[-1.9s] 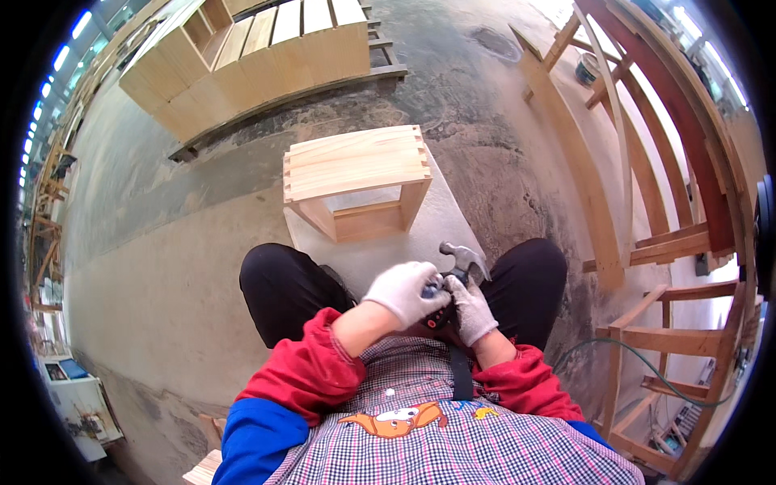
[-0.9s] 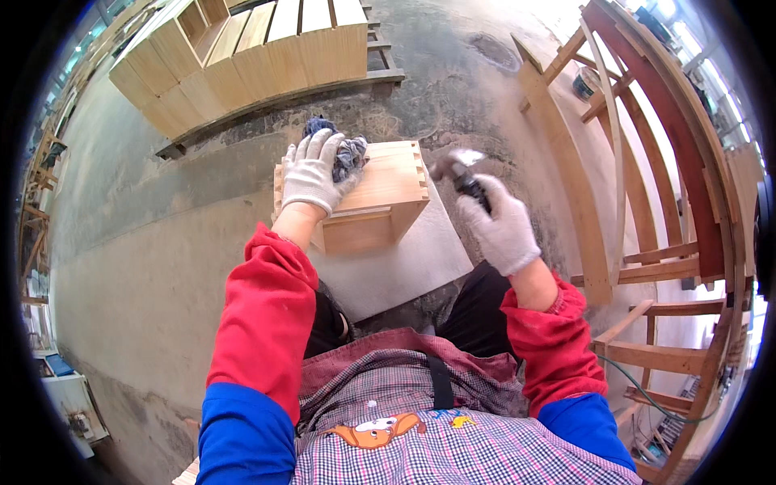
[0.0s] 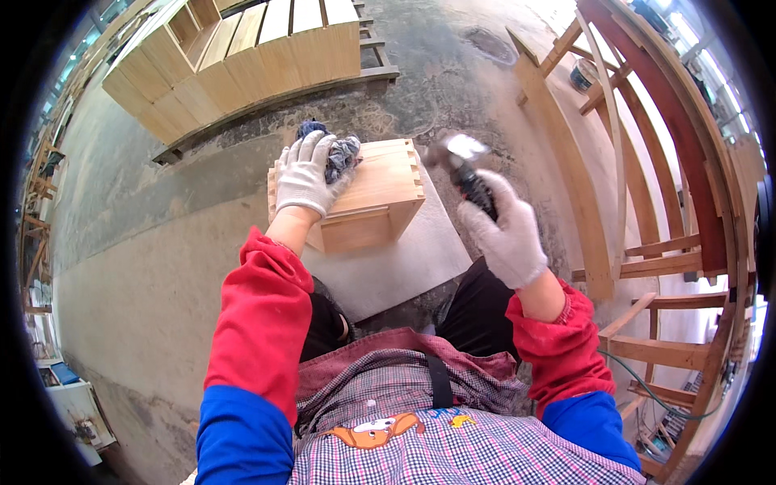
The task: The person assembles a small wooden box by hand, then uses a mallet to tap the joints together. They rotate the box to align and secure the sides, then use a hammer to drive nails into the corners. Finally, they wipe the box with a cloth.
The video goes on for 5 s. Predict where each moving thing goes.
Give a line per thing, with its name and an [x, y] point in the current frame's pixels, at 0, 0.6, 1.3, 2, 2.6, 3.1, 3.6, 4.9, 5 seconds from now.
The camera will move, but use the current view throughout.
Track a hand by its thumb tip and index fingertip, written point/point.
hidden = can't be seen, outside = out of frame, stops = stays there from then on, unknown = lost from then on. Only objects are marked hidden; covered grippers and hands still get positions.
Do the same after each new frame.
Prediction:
claw hammer with black handle: [469, 182] [501, 162] [452, 174] [494, 172] [458, 181] [465, 154] [463, 120] [456, 103] [450, 127]
right hand: [466, 212]/[471, 184] [477, 197]/[483, 170] [448, 189]/[460, 184] [467, 199]/[480, 175] [453, 201]/[463, 199] [463, 178]/[465, 176] [460, 147]/[464, 139] [453, 126]/[458, 128] [440, 151]/[451, 149]

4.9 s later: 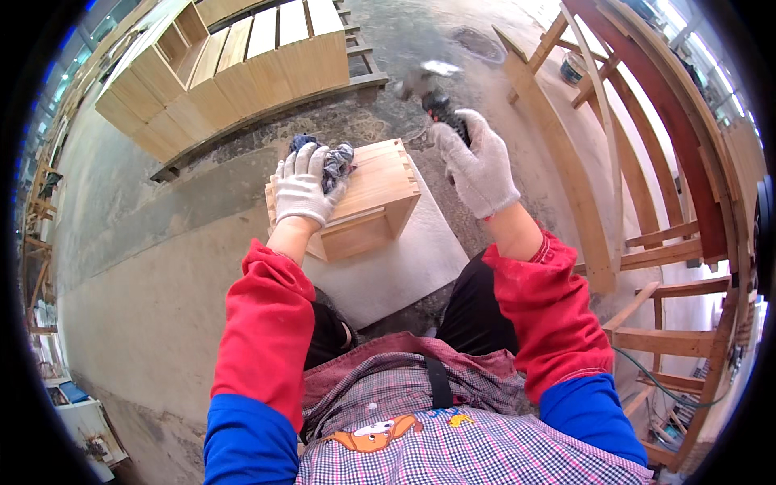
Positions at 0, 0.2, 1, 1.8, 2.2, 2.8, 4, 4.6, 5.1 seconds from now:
claw hammer with black handle: [440, 109] [437, 133] [442, 142] [457, 125] [452, 123] [439, 168] [445, 188] [456, 155] [447, 135]
right hand: [438, 133]/[444, 134] [429, 158]/[439, 154] [436, 162]/[448, 152] [440, 155]/[451, 144] [440, 151]/[450, 142] [441, 182]/[454, 179] [443, 201]/[453, 197] [454, 175]/[462, 171] [440, 159]/[449, 159]

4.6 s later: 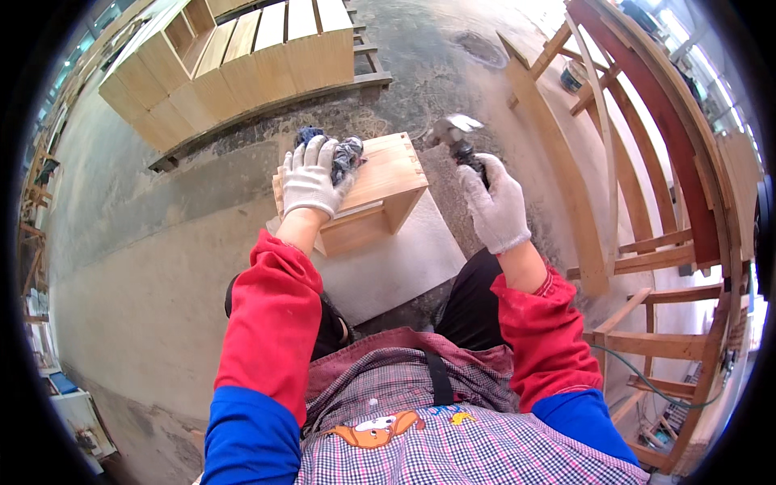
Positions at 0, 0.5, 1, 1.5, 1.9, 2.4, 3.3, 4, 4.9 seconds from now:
claw hammer with black handle: [463, 153] [455, 134] [431, 142] [386, 184] [301, 200] [299, 187] [300, 158] [298, 187] [289, 169]
blue-grey patterned cloth: [340, 151] [340, 152] [318, 152] [296, 211] hidden hidden hidden hidden hidden
right hand: [461, 172]/[468, 170] [448, 156]/[455, 157] [435, 143]/[444, 144] [382, 207]/[393, 197] [311, 247]/[310, 200] [308, 238]/[308, 200] [299, 206]/[308, 183] [308, 205]/[321, 196] [301, 199]/[315, 194]

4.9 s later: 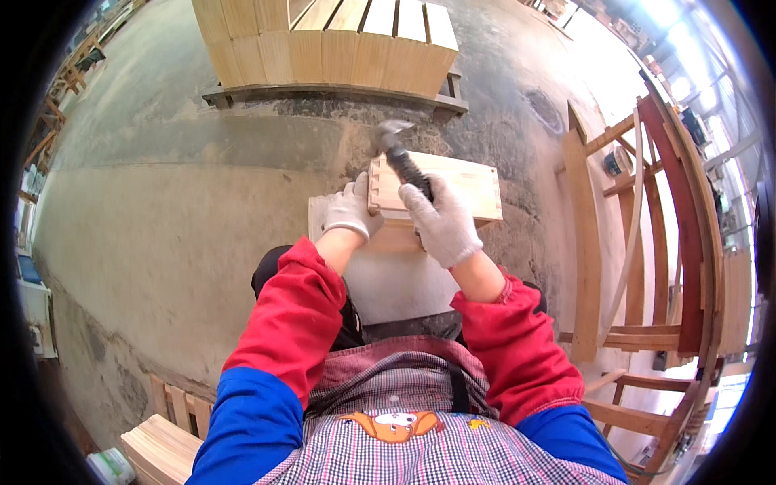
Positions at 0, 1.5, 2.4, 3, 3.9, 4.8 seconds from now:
claw hammer with black handle: [401, 161] [433, 128] [410, 174] [391, 177] [406, 155] [398, 168]
right hand: [406, 194]/[413, 194] [413, 167]/[420, 170] [409, 199]/[418, 196] [396, 198]/[409, 194] [407, 184]/[422, 188] [400, 205]/[412, 203]

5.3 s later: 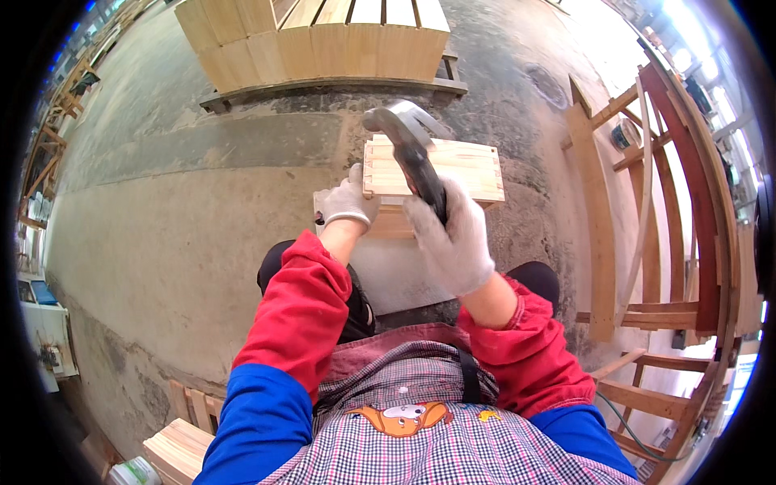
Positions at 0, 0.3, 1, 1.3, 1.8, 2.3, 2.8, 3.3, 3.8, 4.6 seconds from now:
claw hammer with black handle: [415, 161] [387, 174] [390, 173] [412, 150] [392, 175] [384, 159] [393, 137] [401, 117] [409, 143] [480, 198]
left hand: [372, 194]/[353, 167] [369, 199]/[351, 176] [370, 193]/[352, 171] [371, 192]/[354, 174] [370, 191]/[356, 177] [369, 192]/[355, 180] [369, 195]/[355, 182] [370, 195]/[355, 184] [370, 196]/[354, 183] [362, 174]/[348, 141]
right hand: [404, 204]/[414, 202] [399, 210]/[413, 206] [393, 199]/[410, 196] [402, 188]/[412, 185] [400, 194]/[413, 190] [392, 176]/[408, 177] [396, 163]/[415, 162] [398, 151]/[413, 156] [404, 180]/[418, 181] [480, 221]/[482, 228]

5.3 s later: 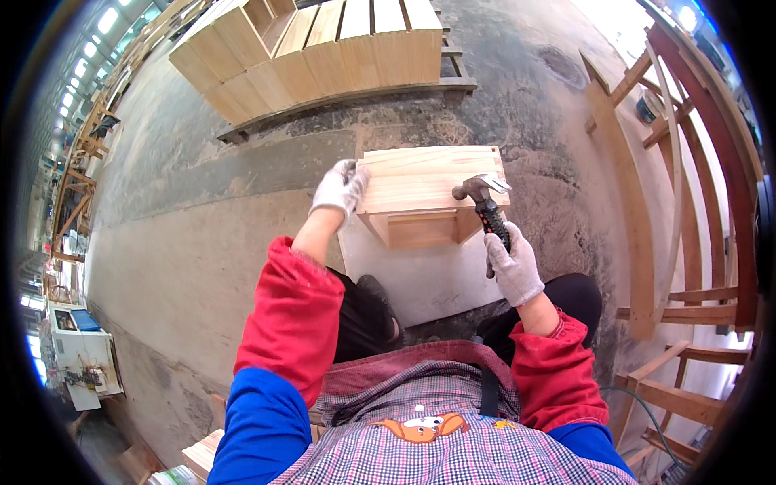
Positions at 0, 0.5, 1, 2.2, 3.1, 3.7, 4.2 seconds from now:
claw hammer with black handle: [487, 211] [389, 168] [382, 173] [424, 187] [535, 212] [552, 215] [494, 219]
small dovetailed wooden box frame: [430, 194] [429, 195] [431, 194] [430, 194] [428, 192] [429, 191] [396, 202]
blue-grey patterned cloth: [355, 193] [359, 195] [359, 193] [353, 201] [345, 206] [339, 189] [440, 280]
left hand: [367, 173]/[358, 167] [380, 198]/[364, 184] [380, 195]/[364, 181] [371, 187]/[356, 163] [361, 173]/[356, 161] [326, 166]/[335, 166] [461, 251]/[439, 230]
right hand: [486, 237]/[489, 239] [391, 203]/[405, 200] [384, 193]/[404, 187] [426, 210]/[446, 212] [532, 237]/[532, 242] [556, 214]/[548, 227] [493, 246]/[497, 243]

